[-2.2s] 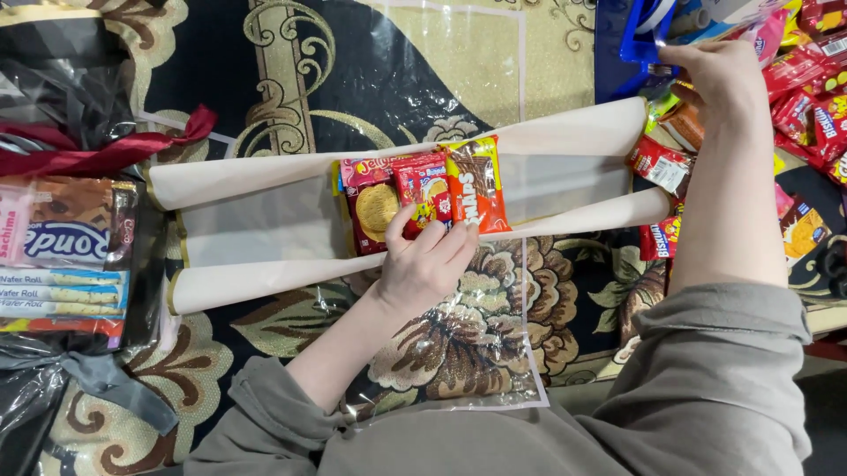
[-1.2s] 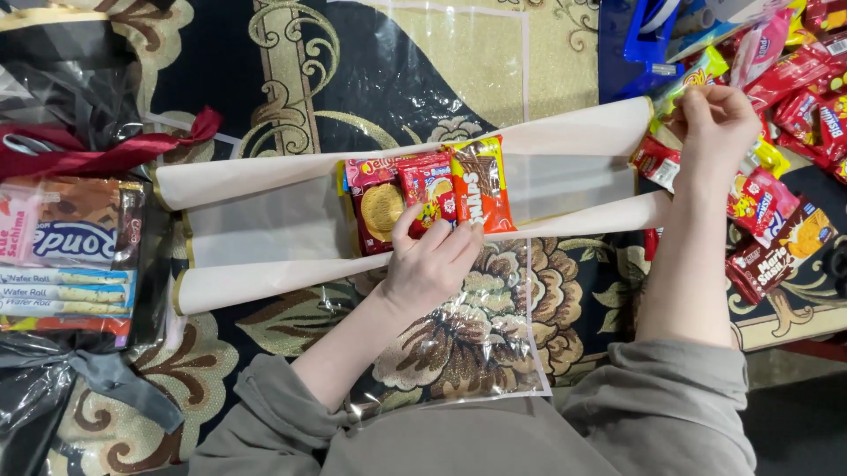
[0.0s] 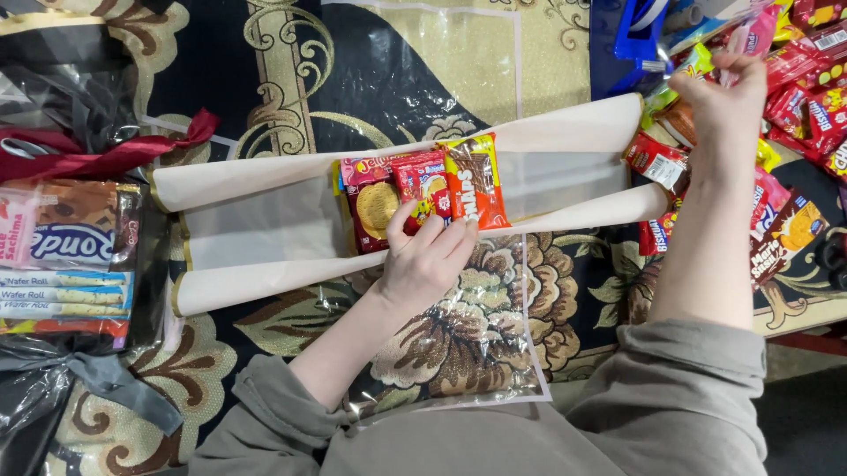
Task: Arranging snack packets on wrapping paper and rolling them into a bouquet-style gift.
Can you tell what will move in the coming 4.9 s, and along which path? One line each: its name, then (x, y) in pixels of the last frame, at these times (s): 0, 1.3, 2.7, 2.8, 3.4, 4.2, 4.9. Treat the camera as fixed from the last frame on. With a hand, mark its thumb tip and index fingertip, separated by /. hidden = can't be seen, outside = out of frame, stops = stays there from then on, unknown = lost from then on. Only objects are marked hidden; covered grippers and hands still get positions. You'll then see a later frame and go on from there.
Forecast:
strip of clear tape: (701, 69) (494, 230) (493, 228) hidden hidden hidden hidden
white gold-edged wrapping paper: (307, 217) (300, 219) (303, 218) (300, 220) (288, 214) (286, 213) (269, 218)
left hand: (473, 223)/(473, 230) (464, 226)/(477, 220) (464, 230)/(473, 217) (430, 233)/(434, 234) (370, 253)/(368, 253) (380, 245)/(393, 235) (400, 212)/(386, 189)
right hand: (674, 80)/(718, 62) (488, 239)/(541, 173) (500, 239)/(540, 202) (532, 233)/(554, 215) (439, 262)/(440, 255) (439, 253)/(440, 249) (436, 212)/(417, 198)

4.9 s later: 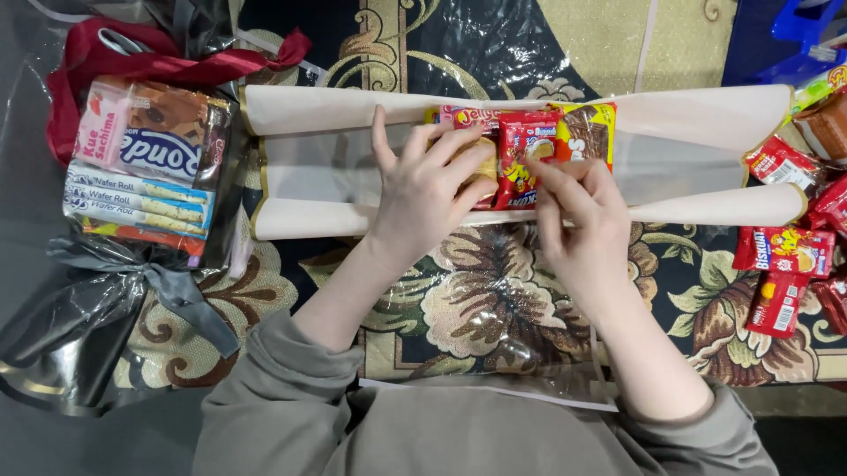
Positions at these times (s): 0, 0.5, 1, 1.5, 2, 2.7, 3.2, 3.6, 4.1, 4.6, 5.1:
white gold-edged wrapping paper: (364, 159) (364, 159) (364, 159) (364, 159) (364, 159) (364, 159) (364, 159) (364, 159) (364, 159) (364, 159) (388, 167)
left hand: (499, 178)/(489, 149) (490, 184)/(497, 148) (490, 181)/(494, 162) (419, 148)/(437, 145) (457, 172)/(436, 151) (520, 266)/(530, 261) (510, 262)/(518, 271) (516, 275)/(517, 280) (520, 277)/(526, 287) (524, 261)/(515, 254) (440, 233)/(433, 219)
right hand: (546, 184)/(527, 164) (500, 174)/(518, 148) (496, 179)/(507, 145) (577, 182)/(568, 164) (504, 189)/(504, 142) (538, 281)/(523, 226) (549, 279)/(530, 260) (536, 297)/(515, 256) (557, 282)/(547, 271) (787, 165)/(780, 148) (832, 37)/(826, 43)

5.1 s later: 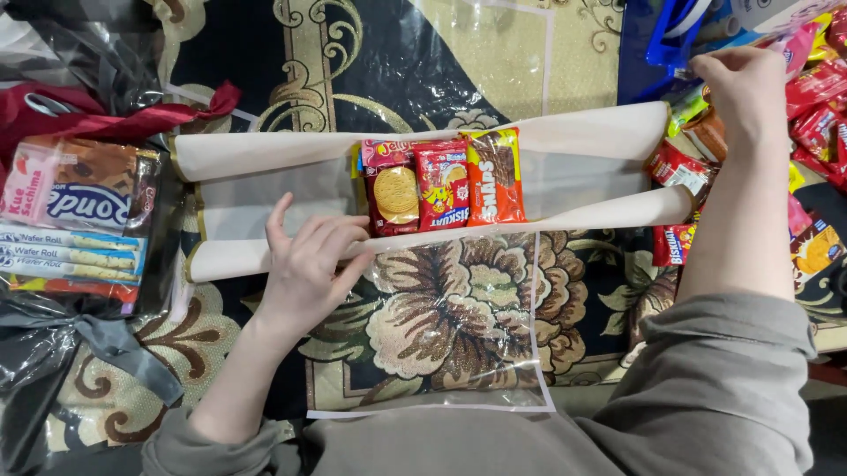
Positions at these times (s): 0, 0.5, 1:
strip of clear tape: (690, 61) (680, 95) (678, 102)
left hand: (372, 253)/(363, 241) (389, 246)/(375, 223) (386, 244)/(373, 223)
right hand: (696, 57)/(694, 62) (684, 91)/(684, 98) (680, 99)/(688, 105)

